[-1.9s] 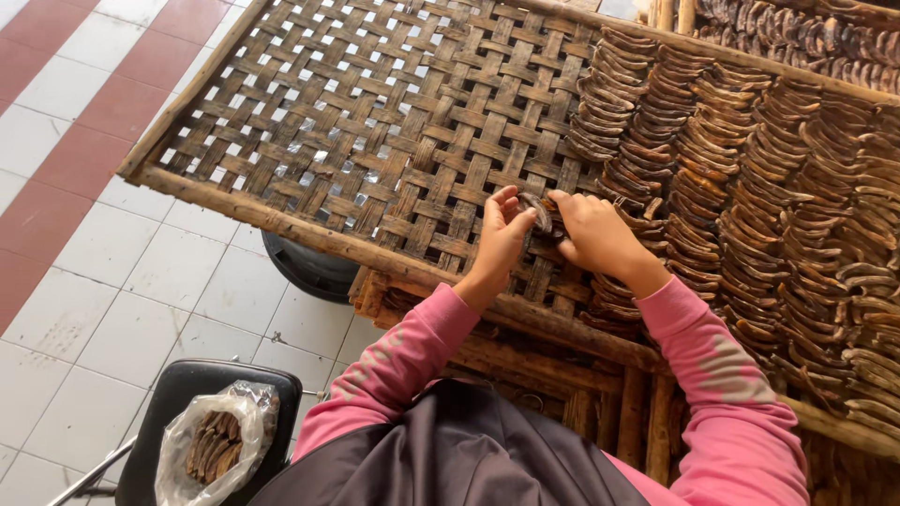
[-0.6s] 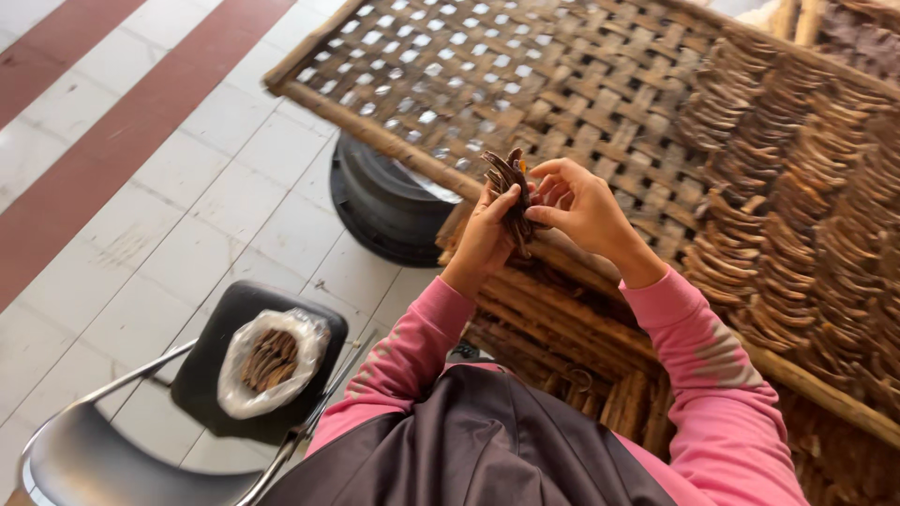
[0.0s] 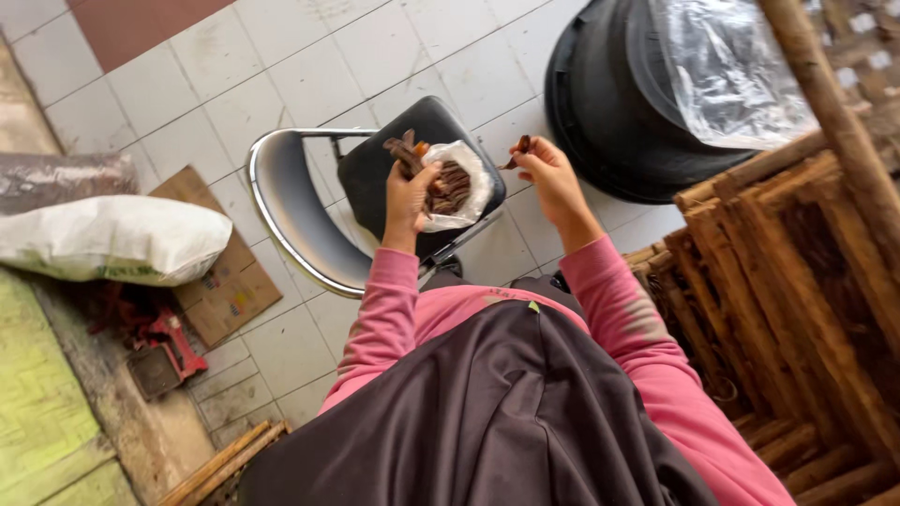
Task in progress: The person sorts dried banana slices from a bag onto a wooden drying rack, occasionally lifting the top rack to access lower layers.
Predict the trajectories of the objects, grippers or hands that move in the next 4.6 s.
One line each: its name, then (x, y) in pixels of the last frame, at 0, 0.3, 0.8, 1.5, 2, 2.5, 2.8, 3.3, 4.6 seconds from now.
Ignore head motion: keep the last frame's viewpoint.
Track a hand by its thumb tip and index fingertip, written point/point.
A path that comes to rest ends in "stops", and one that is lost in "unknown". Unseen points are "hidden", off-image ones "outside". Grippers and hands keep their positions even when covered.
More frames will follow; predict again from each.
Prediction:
clear plastic bag of banana slices: (454, 187) (454, 187) (446, 179) (444, 165) (438, 176) (434, 178) (441, 184) (451, 177) (451, 177)
bunch of dried banana slices: (406, 155) (380, 203) (407, 203) (408, 180) (409, 169) (409, 167) (370, 177) (390, 178) (375, 186)
left hand: (435, 166)/(426, 149) (397, 199)/(391, 194) (419, 198)/(418, 192) (421, 189)/(405, 170) (420, 174)/(414, 159) (422, 172)/(416, 156) (384, 174)/(376, 169) (404, 177)/(393, 171) (386, 178)/(377, 175)
right hand: (520, 155)/(516, 151) (483, 178)/(480, 180) (448, 180)/(453, 180) (428, 161)/(439, 155) (440, 150)/(432, 148) (431, 141)/(427, 134) (452, 156)/(449, 153) (428, 167)/(437, 163) (427, 181)/(426, 178)

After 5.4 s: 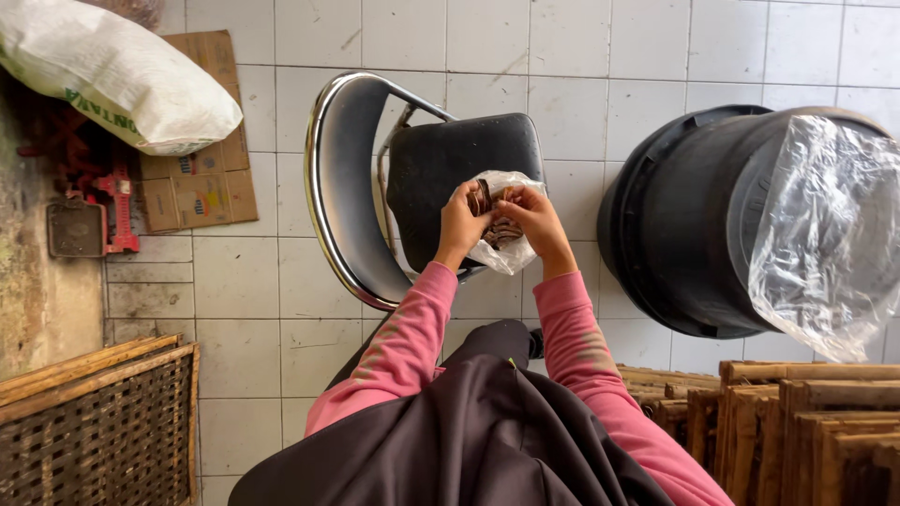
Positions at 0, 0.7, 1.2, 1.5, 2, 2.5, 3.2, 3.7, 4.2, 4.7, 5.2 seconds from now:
bunch of dried banana slices: (480, 198) (440, 198) (473, 206) (454, 187) (448, 202) (476, 212) (455, 215) (466, 201) (488, 214) hidden hidden
left hand: (496, 207)/(477, 187) (458, 203)/(446, 192) (489, 218)/(476, 198) (471, 194)/(457, 184) (465, 207)/(452, 196) (488, 223)/(484, 204) (462, 219)/(448, 199) (470, 203)/(453, 175) (495, 222)/(488, 186) (470, 223)/(432, 185) (468, 217)/(439, 181)
right hand: (503, 202)/(505, 199) (483, 210)/(492, 205) (506, 208)/(503, 204) (530, 207)/(534, 202) (482, 212)/(490, 211) (504, 193)/(500, 188) (484, 224)/(485, 220) (501, 201)/(499, 200) (506, 209)/(505, 204) (496, 219)/(495, 217) (488, 220)/(489, 216)

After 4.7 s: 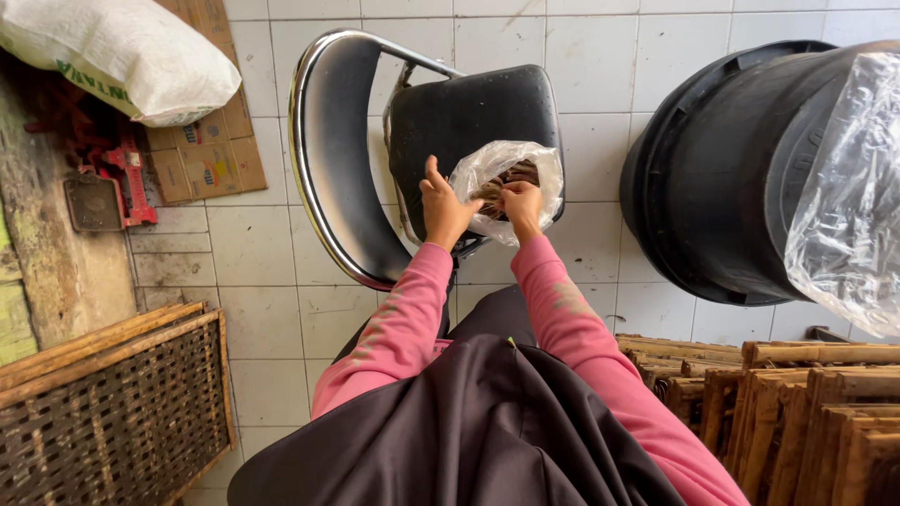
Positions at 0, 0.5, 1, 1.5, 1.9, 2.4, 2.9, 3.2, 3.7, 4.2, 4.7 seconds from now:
clear plastic bag of banana slices: (508, 188) (510, 183) (511, 193) (509, 186) (511, 188) (510, 191) (510, 187) (510, 189) (513, 188) (503, 181) (522, 176)
left hand: (473, 198)/(430, 158) (470, 192)/(438, 155) (490, 178)/(471, 134) (460, 216)/(438, 168) (463, 184)/(437, 148) (497, 186)/(455, 136) (478, 197)/(437, 162) (482, 199)/(436, 165) (469, 195)/(446, 159) (476, 206)/(465, 169) (507, 162)/(497, 115)
right hand: (505, 190)/(503, 187) (495, 192)/(496, 187) (513, 168)/(520, 171) (496, 212)/(489, 206) (490, 201)/(493, 195) (520, 173)/(522, 173) (497, 192)/(494, 188) (491, 206)/(492, 199) (475, 187)/(483, 165) (447, 174)/(460, 148) (477, 171)/(491, 144)

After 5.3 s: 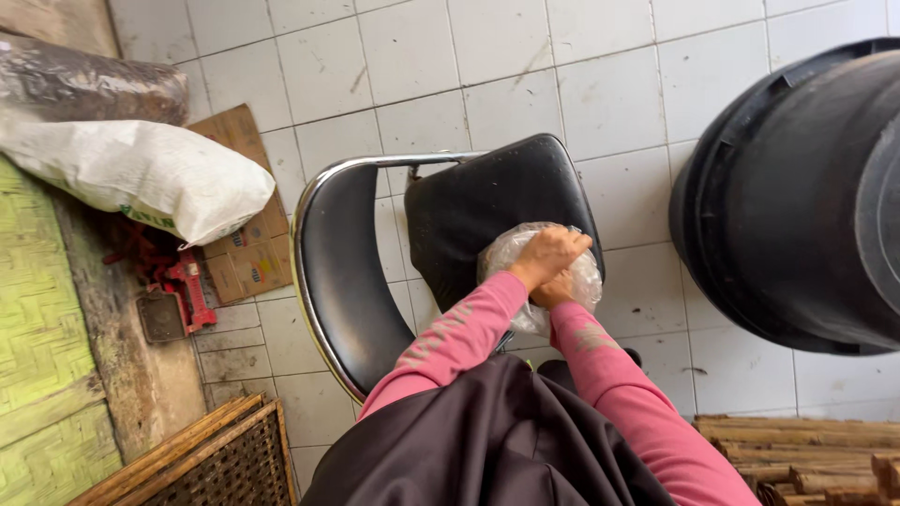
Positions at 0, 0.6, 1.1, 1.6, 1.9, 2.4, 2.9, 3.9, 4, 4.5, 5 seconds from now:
clear plastic bag of banana slices: (540, 277) (536, 280) (545, 322) hidden hidden hidden hidden hidden hidden hidden hidden
left hand: (577, 247)/(581, 244) (523, 292)/(455, 271) (487, 313)/(470, 278) unknown
right hand: (517, 256)/(527, 225) (563, 285)/(598, 265) (618, 330)/(624, 324) outside unknown

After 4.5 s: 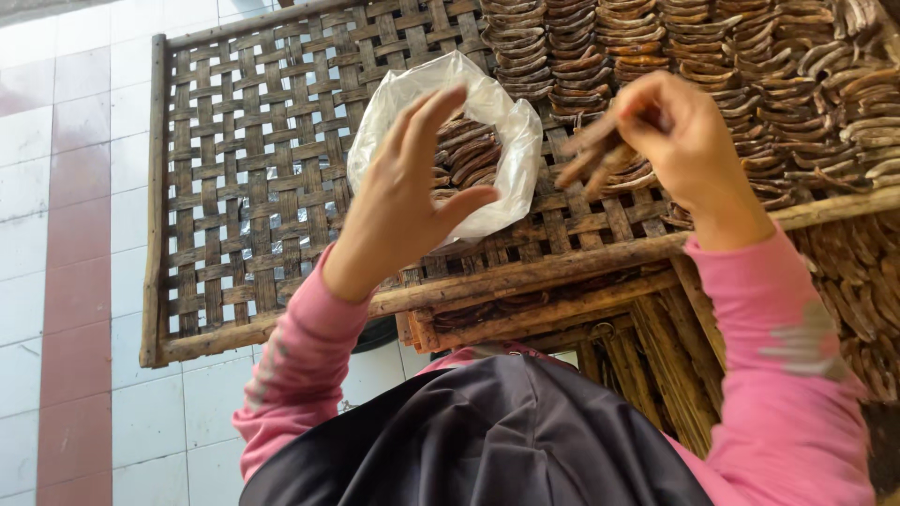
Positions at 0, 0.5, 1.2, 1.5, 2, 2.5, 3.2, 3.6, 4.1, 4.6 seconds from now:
small handful of dried banana slices: (598, 152) (425, 88) (359, 55) (365, 58) (383, 47) (400, 89) (381, 70) (374, 60) (328, 52) (341, 48)
left hand: (498, 196)/(455, 93) (445, 111)/(428, 63) (385, 66)/(363, 28) (391, 69)/(374, 36) (409, 67)/(391, 26) (420, 114)/(404, 73) (404, 92)/(390, 50) (400, 69)/(391, 45) (356, 54)/(342, 33) (369, 53)/(354, 29)
right hand: (622, 120)/(625, 127) (455, 92)/(462, 66) (423, 117)/(417, 112) (443, 118)/(439, 103) (457, 122)/(445, 116) (456, 128)/(452, 114) (451, 91)/(431, 69) (448, 73)/(448, 66) (459, 98)/(459, 104) (446, 97)/(450, 98)

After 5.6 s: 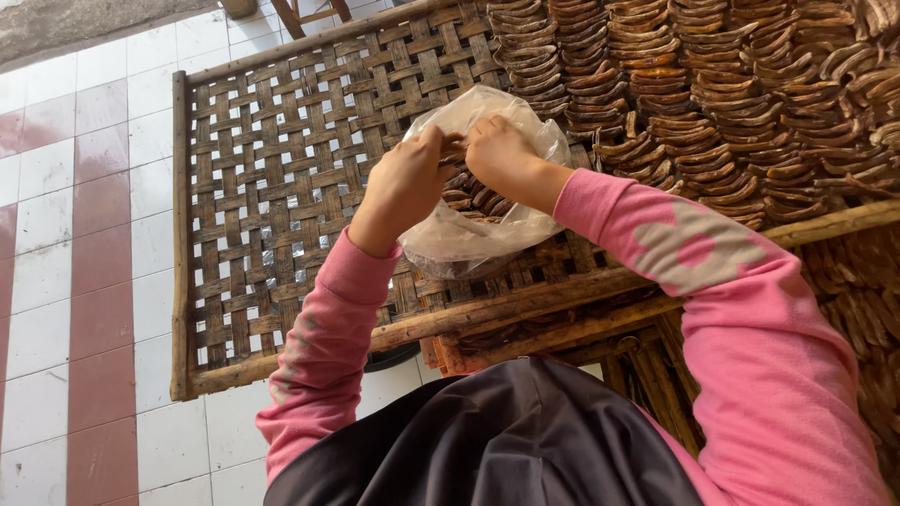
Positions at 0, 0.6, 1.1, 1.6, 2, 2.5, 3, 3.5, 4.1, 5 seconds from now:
small handful of dried banana slices: (447, 146) (448, 131) (422, 110) (422, 102) (461, 125) (440, 110) (447, 114) (458, 118) (460, 120) (450, 158)
left hand: (452, 170)/(436, 151) (467, 156)/(439, 91) (440, 124)/(409, 73) (437, 122)/(404, 71) (468, 135)/(463, 105) (436, 121)/(422, 88) (439, 121)/(433, 87) (445, 128)/(440, 93) (448, 131)/(442, 95) (437, 165)/(435, 132)
right hand: (496, 163)/(491, 152) (475, 134)/(475, 121) (468, 136)/(459, 123) (483, 148)/(474, 148) (485, 161)/(485, 153) (476, 130)/(483, 123) (463, 151)/(474, 131) (484, 164)/(477, 150) (464, 157)/(473, 145) (470, 168)/(450, 141)

